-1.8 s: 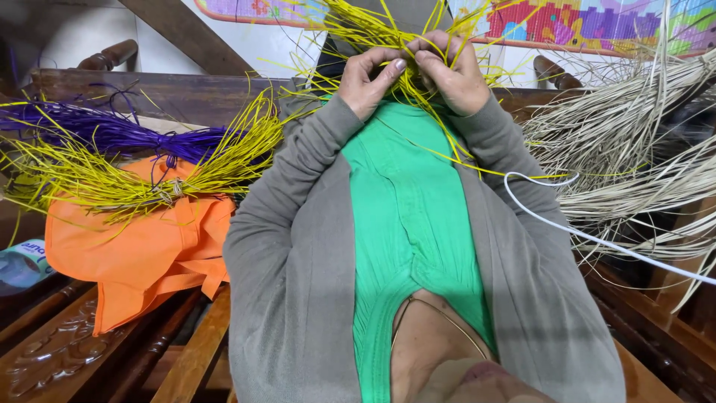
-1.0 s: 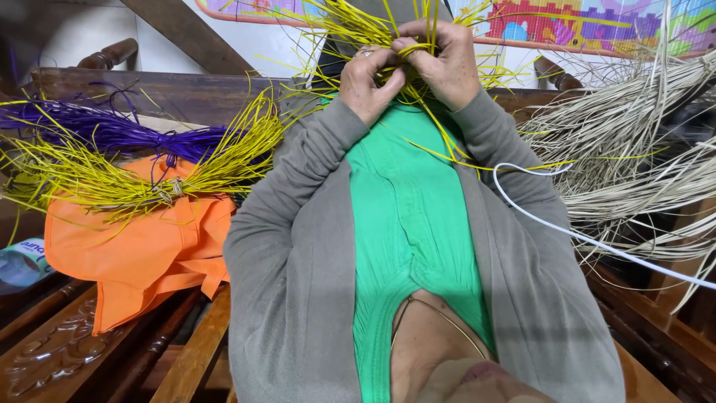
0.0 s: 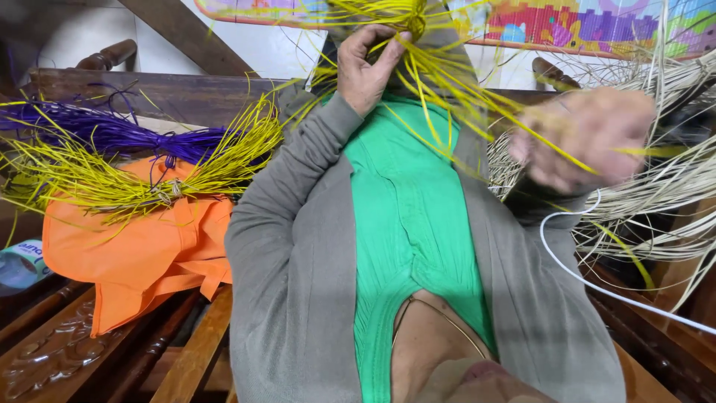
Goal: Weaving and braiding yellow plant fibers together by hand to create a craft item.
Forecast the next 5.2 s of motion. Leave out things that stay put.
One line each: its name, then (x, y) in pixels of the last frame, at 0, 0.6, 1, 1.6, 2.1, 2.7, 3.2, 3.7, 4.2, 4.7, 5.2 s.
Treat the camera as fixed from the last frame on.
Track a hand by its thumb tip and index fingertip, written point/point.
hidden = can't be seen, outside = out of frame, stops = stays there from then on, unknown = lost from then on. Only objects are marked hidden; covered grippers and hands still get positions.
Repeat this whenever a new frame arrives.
yellow woven fiber piece with loose strands: (407, 27) (401, 32) (397, 30) (401, 37) (409, 46) (399, 44) (393, 35) (403, 37) (411, 44) stops
left hand: (404, 41)/(398, 40) (403, 46)/(397, 54) (401, 49)/(391, 53) (403, 52)/(396, 54) (404, 63)/(392, 72) (397, 55)/(398, 48) (398, 52)/(397, 51) (403, 50)/(405, 54) (407, 52)/(400, 66) (399, 58)/(389, 64) (403, 52)/(395, 62)
right hand: (602, 159)/(579, 169) (413, 44)/(407, 37) (406, 45)/(402, 39) (406, 52)/(416, 55) (351, 139)/(352, 123) (419, 50)/(411, 46) (396, 45)/(398, 33) (410, 45)/(410, 41) (416, 66)/(415, 63) (424, 46)/(408, 28) (411, 66)/(415, 65)

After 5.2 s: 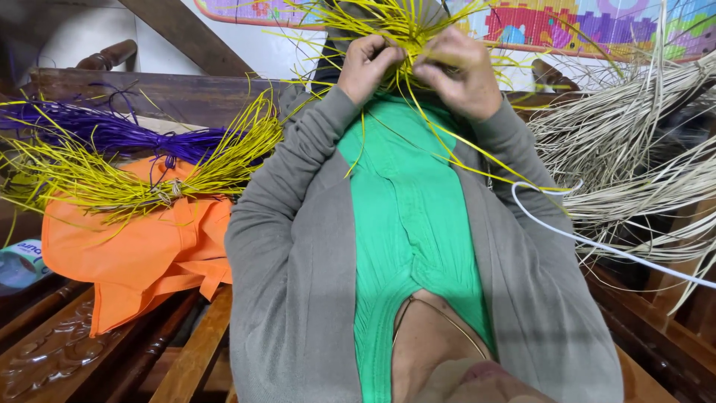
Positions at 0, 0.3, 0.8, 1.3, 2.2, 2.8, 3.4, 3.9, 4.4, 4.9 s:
left hand: (403, 52)/(395, 62) (405, 53)/(396, 63) (405, 43)/(376, 66) (402, 62)/(403, 62) (404, 63)/(404, 65) (408, 62)/(409, 61) (406, 68)/(402, 70) unknown
right hand: (412, 66)/(416, 65) (431, 76)/(414, 76) (472, 97)/(475, 110) (418, 80)/(431, 67) (407, 55)/(409, 46) (413, 72)/(410, 73) (448, 18)/(457, 21) (396, 103)/(429, 67) (399, 95)/(430, 74) (403, 95)/(433, 85)

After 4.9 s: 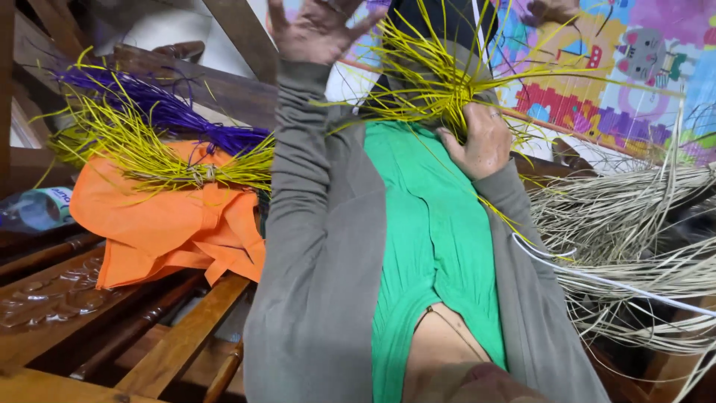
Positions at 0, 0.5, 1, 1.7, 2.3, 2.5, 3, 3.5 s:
yellow woven fiber piece with loose strands: (455, 98) (457, 95) (459, 95) (463, 82) stops
left hand: outside (322, 10)/outside (332, 12)/outside (402, 100)/(497, 69) (493, 184)/(522, 127) (494, 168)/(521, 101) (494, 177)/(521, 115) (486, 156)/(512, 119)
right hand: (439, 128)/(468, 125) (439, 126)/(467, 121) (439, 126)/(468, 122) (459, 126)/(464, 102) (497, 119)/(472, 80) (531, 98)/(472, 66) (467, 110)/(473, 73) (471, 109)/(474, 89)

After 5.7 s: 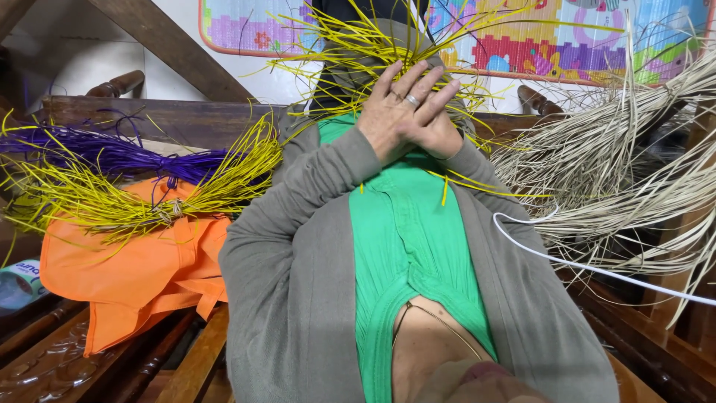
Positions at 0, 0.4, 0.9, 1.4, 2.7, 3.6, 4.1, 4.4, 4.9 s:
yellow woven fiber piece with loose strands: (407, 69) (407, 76) (396, 81) (390, 81) (393, 81) (387, 80) (383, 79) (383, 78) (389, 78)
left hand: (438, 125)/(457, 87) (393, 88)/(390, 80) (389, 81)/(377, 97) (389, 86)/(384, 84) (385, 92)/(379, 97) (383, 84)/(376, 91) (382, 88)/(374, 95) (376, 78)/(378, 77) (384, 79)/(385, 86)
right hand: (395, 126)/(389, 81) (431, 82)/(434, 78) (389, 103)/(392, 96) (395, 92)/(392, 81) (354, 136)/(342, 126) (394, 75)/(388, 72) (386, 79)/(378, 75) (401, 75)/(382, 67) (390, 84)/(390, 83)

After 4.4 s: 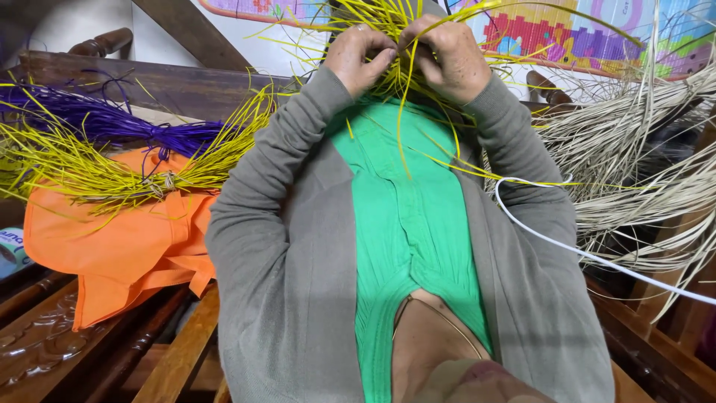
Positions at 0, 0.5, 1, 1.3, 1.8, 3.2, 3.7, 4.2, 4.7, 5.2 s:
yellow woven fiber piece with loose strands: (401, 54) (406, 54) (401, 46) (407, 42) (410, 50) (416, 53) (416, 49) (415, 57) (405, 74) (404, 71)
left hand: (393, 54)/(395, 53) (401, 55)/(401, 63) (402, 59)/(395, 59) (403, 53)/(405, 52) (407, 52)/(403, 56) (411, 55)/(404, 57) (412, 60)/(416, 52) (412, 59)/(417, 49) (401, 75)/(394, 79) (400, 70)/(394, 82)
right hand: (422, 52)/(403, 42) (410, 61)/(411, 61) (399, 41)/(401, 38) (415, 47)/(409, 34) (417, 63)/(409, 61) (420, 80)/(415, 77) (421, 51)/(420, 42) (418, 100)/(406, 91) (407, 128)/(388, 116) (402, 133)/(380, 121)

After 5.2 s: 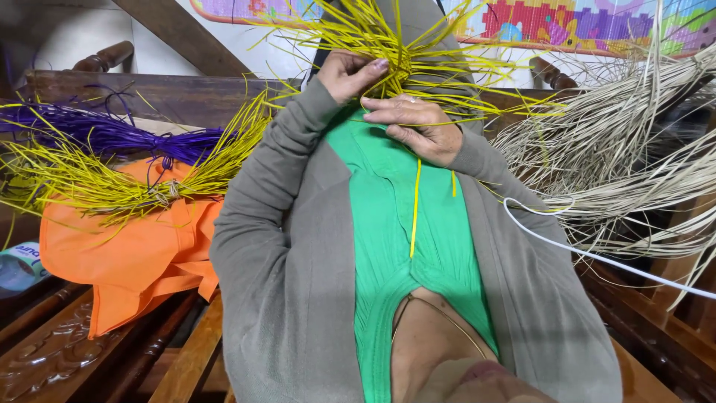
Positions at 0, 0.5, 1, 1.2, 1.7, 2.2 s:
left hand: (387, 67)/(382, 79) (378, 72)/(377, 70) (382, 63)/(378, 67) (381, 65)/(380, 66) (373, 63)/(383, 55) (381, 58)/(378, 65)
right hand: (389, 131)/(367, 119) (379, 129)/(359, 116) (389, 68)/(385, 61) (385, 61)/(389, 55) stops

